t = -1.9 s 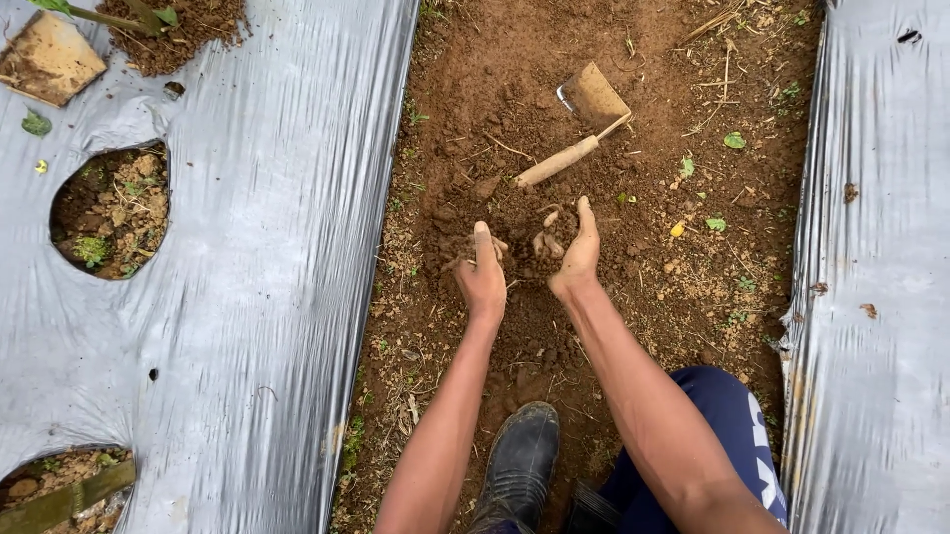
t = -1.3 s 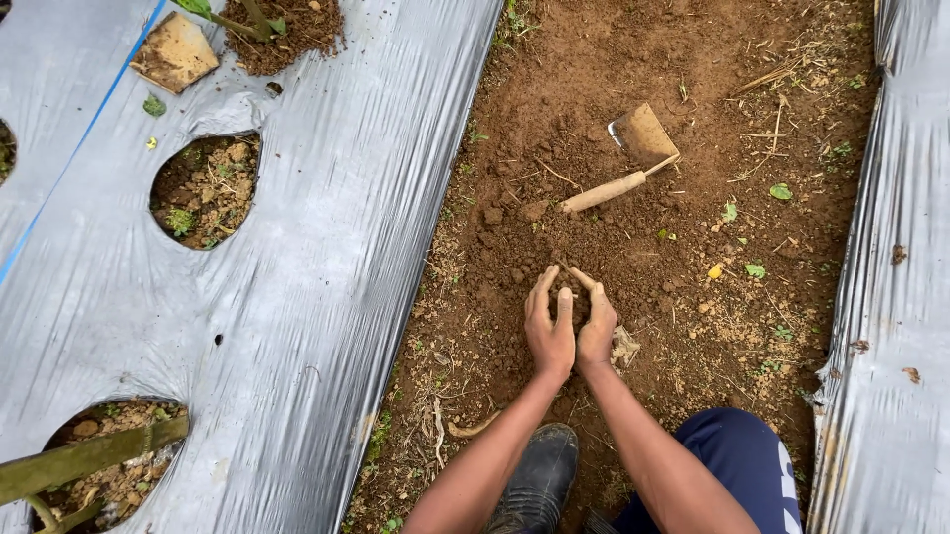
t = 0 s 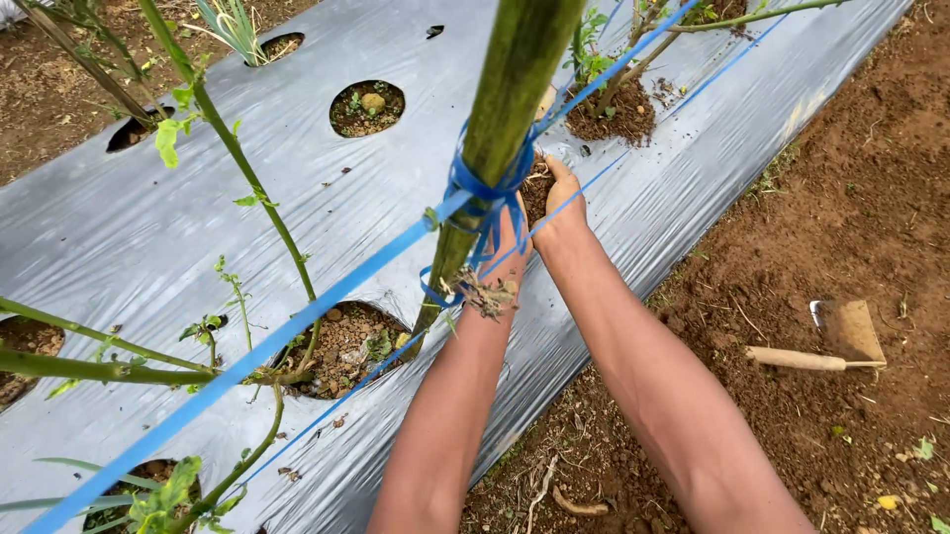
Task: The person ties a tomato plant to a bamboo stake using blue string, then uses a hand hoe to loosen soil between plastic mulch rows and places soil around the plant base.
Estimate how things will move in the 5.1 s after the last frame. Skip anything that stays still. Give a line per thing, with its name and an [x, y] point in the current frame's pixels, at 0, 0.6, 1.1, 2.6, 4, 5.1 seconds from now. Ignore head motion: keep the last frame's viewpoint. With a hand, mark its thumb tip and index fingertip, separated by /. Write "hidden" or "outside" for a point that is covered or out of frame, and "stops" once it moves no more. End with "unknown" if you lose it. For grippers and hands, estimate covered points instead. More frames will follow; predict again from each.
handful of brown soil: [536, 185] [513, 181] [495, 178] [512, 179] [510, 201] [510, 201]
handful of brown soil: hidden hidden hidden hidden [725, 443] [698, 400]
left hand: [504, 167]/[502, 160] [469, 181]/[456, 172] [484, 179]/[462, 163] [480, 158]/[494, 145] [720, 417]/[717, 395] [659, 347]/[678, 367]
right hand: [542, 163]/[538, 165] [489, 164]/[491, 160] [498, 177]/[490, 159] [506, 210]/[520, 168] [754, 437]/[735, 413] [738, 392]/[716, 378]

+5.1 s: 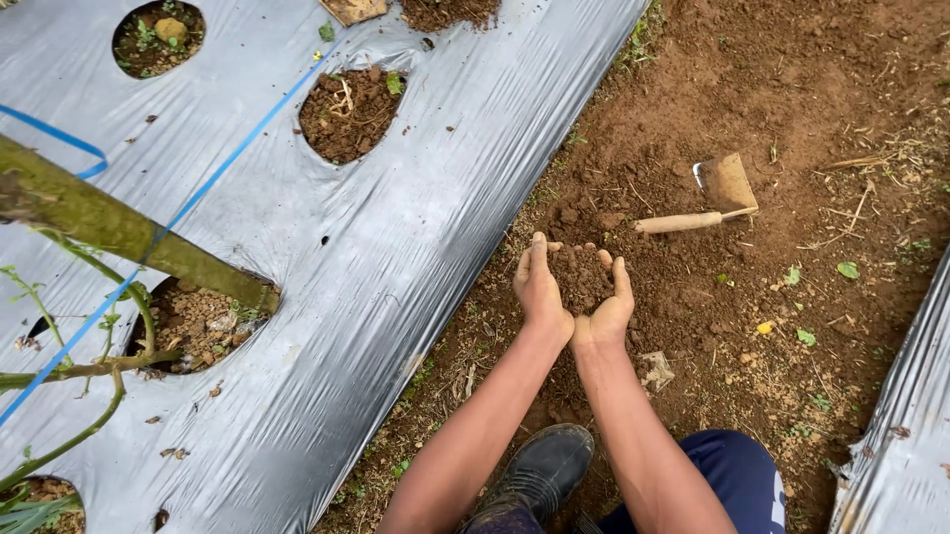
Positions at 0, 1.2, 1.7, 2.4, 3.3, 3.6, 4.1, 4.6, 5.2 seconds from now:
hand hoe with wooden handle: [715, 208] [715, 208] [715, 208] [715, 208] [716, 219] [679, 261] [677, 395] [709, 265] [605, 271]
handful of brown soil: [579, 277] [395, 63] [600, 240] hidden hidden hidden hidden hidden hidden
left hand: [535, 235]/[557, 250] [319, 47]/[336, 44] [380, 79]/[373, 57] [370, 149]/[327, 111] [537, 406]/[542, 374] [533, 413]/[537, 378] [483, 435]/[472, 414] [529, 423]/[527, 378] [522, 405]/[524, 362]
right hand: [621, 261]/[603, 253] [427, 19]/[406, 27] [625, 217]/[613, 221] [639, 260]/[636, 261] [678, 224]/[676, 230] [644, 290]/[651, 292] [639, 445]/[654, 439] [699, 280]/[681, 288] [584, 305]/[574, 315]

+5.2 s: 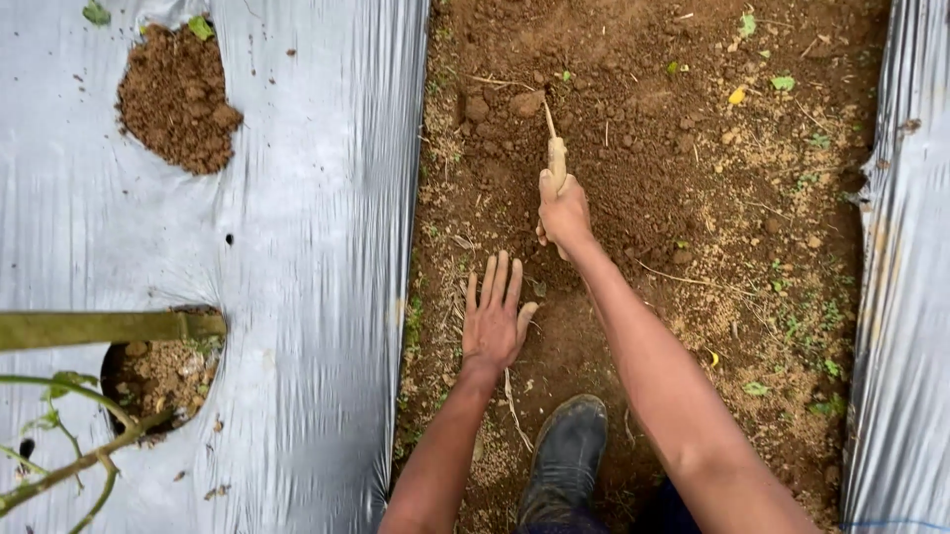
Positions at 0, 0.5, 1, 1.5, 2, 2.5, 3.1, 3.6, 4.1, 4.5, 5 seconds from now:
hand hoe with wooden handle: [552, 135] [639, 326] [665, 114] [565, 205] [666, 95] [626, 210] [727, 54] [675, 343] [799, 108] [757, 312] [822, 151]
left hand: [535, 306]/[519, 266] [532, 387]/[511, 342] [568, 359]/[538, 309] [547, 348]/[524, 310] [563, 275]/[534, 239] [555, 280]/[521, 241] [614, 308]/[619, 282] [584, 287]/[582, 256] [569, 288]/[535, 249] [556, 286]/[532, 258] [568, 297]/[537, 265]
right hand: [546, 181]/[544, 196] [621, 353]/[623, 358] [657, 139]/[646, 154] [556, 233]/[551, 250] [659, 121]/[639, 136] [615, 244]/[611, 254] [711, 72]/[700, 85] [652, 354]/[644, 365] [785, 121]/[777, 142] [724, 336]/[708, 344] [794, 169]/[787, 187]

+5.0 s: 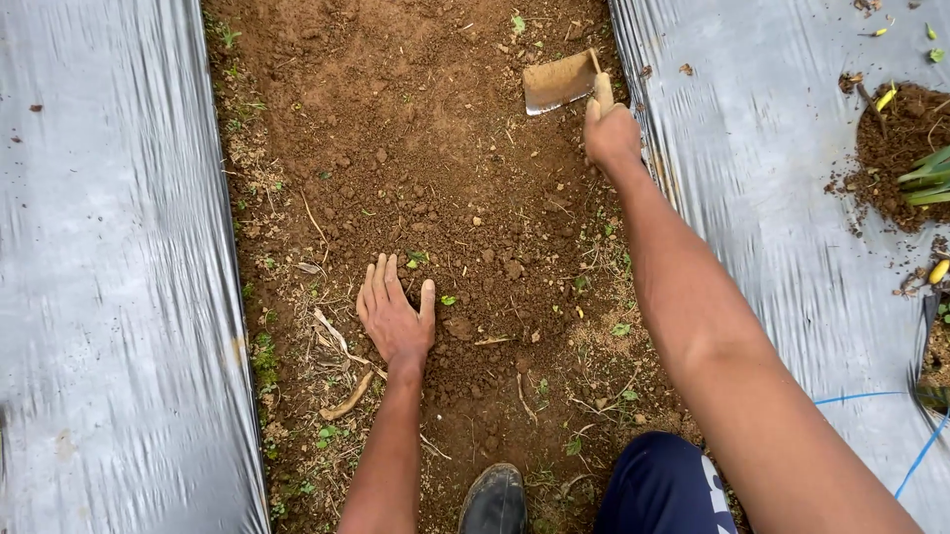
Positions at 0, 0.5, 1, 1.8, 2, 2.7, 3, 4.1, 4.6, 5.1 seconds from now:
hand hoe with wooden handle: [592, 85] [592, 268] [577, 116] [529, 129] [501, 252] [454, 231] [504, 249] [377, 172] [457, 292] [361, 204]
left hand: [426, 276]/[392, 255] [423, 277]/[390, 256] [426, 278]/[392, 257] [424, 277]/[390, 255] [421, 282]/[380, 253] [405, 290]/[359, 264] [412, 287]/[376, 257] [348, 329]/[325, 306] [389, 398]/[385, 371] [413, 465]/[403, 446]
right hand: [587, 109]/[590, 128] [586, 309]/[582, 323] [575, 150]/[580, 167] [526, 164]/[524, 179] [500, 301]/[500, 312] [462, 283]/[469, 291] [507, 301]/[513, 308] [380, 211]/[388, 218] [484, 344]/[495, 346] [368, 241]/[363, 259]

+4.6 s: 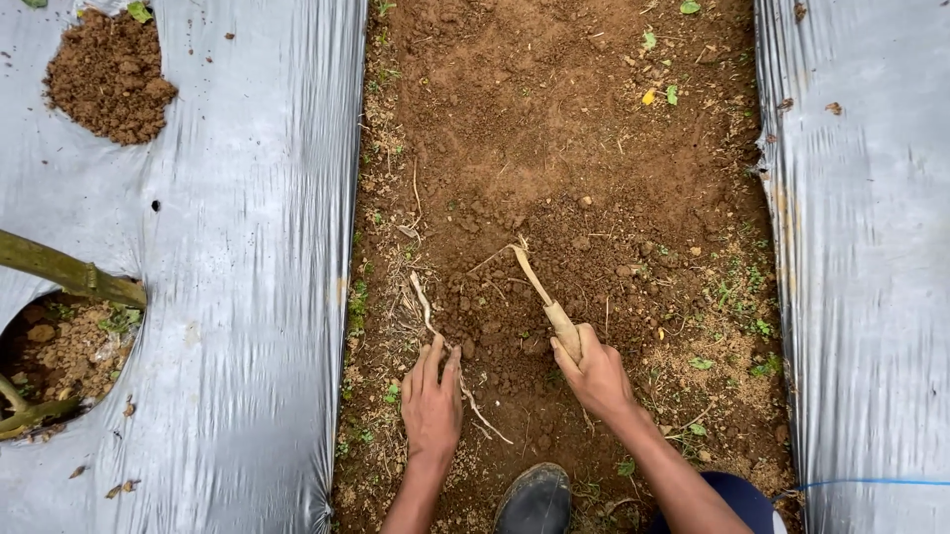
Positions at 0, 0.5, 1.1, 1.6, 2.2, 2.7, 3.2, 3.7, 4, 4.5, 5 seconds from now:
hand hoe with wooden handle: [539, 291] [475, 186] [531, 314] [575, 188] [644, 170] [620, 268] [713, 202] [658, 351] [704, 262] [660, 350] [674, 201]
left hand: [452, 378]/[454, 350] [471, 444]/[462, 424] [461, 286]/[446, 257] [475, 287]/[462, 261] [483, 290]/[467, 261] stops
right hand: [556, 347]/[565, 351] [474, 221]/[463, 238] [553, 368]/[565, 365] [573, 221]/[573, 238] [638, 219]/[635, 233] [606, 310]/[602, 323] [698, 244]/[693, 259] [623, 370]/[616, 383] [678, 309]/[679, 322] [620, 379]/[614, 395] [665, 227]/[652, 245]

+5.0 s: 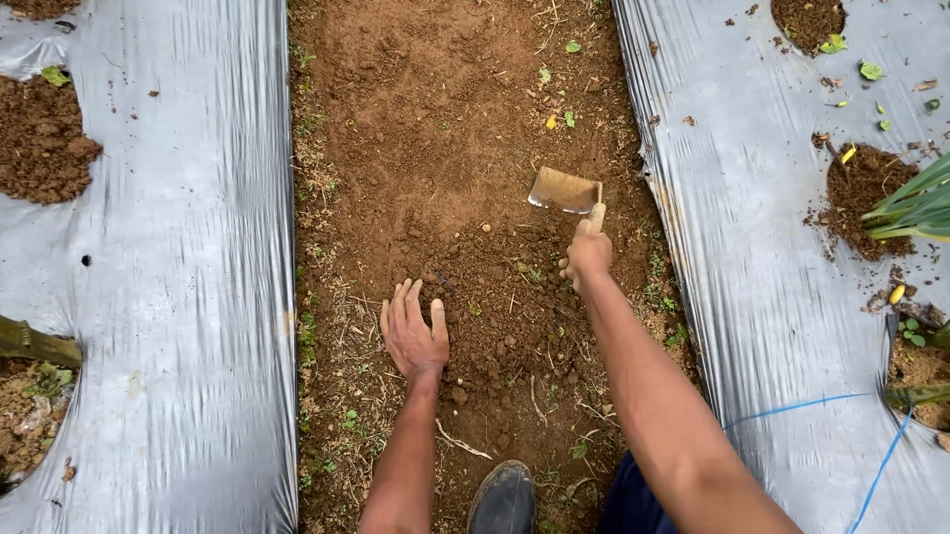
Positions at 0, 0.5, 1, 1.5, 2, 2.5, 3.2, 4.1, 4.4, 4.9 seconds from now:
hand hoe with wooden handle: [588, 203] [580, 296] [483, 132] [481, 274] [445, 223] [419, 295] [469, 264] [412, 298] [369, 305] [408, 370]
left hand: [434, 301]/[419, 282] [435, 303]/[419, 283] [432, 296]/[409, 271] [423, 305]/[391, 279] [375, 329]/[370, 308] [354, 349]/[332, 326] [387, 350]/[391, 331] [263, 396]/[278, 364] [258, 393]/[278, 362] [265, 392]/[287, 362]
right hand: [583, 226]/[576, 243] [555, 339]/[565, 351] [482, 144]/[476, 161] [496, 310]/[497, 330] [456, 248]/[446, 271] [435, 335]/[433, 354] [485, 299]/[477, 328] [424, 331]/[416, 356] [381, 339]/[373, 367] [435, 414]/[433, 438]

